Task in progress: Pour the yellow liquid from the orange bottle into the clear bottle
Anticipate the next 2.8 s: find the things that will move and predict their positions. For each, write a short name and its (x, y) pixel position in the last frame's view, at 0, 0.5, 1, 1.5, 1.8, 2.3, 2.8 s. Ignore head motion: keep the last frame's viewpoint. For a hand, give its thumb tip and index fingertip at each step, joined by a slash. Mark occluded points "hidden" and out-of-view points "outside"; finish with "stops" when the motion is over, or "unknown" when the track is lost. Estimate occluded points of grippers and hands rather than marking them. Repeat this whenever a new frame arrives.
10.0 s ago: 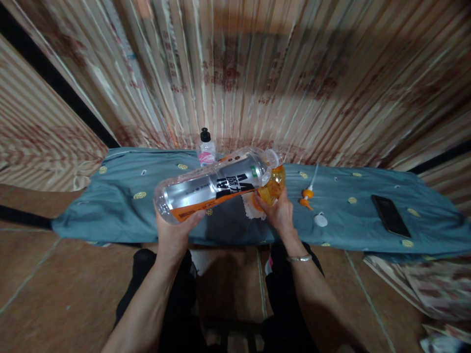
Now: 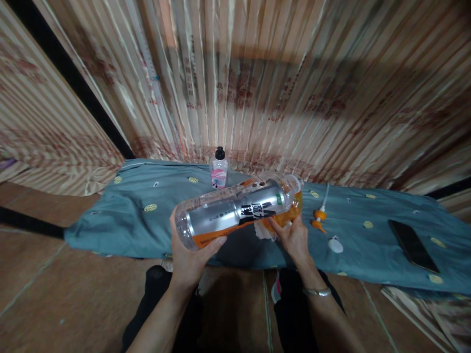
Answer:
left hand: (227, 234)/(188, 203) (228, 233)/(190, 203) (226, 232)/(191, 203) (223, 226)/(201, 199) (222, 226)/(195, 200) (220, 227)/(193, 198) (222, 233)/(190, 198)

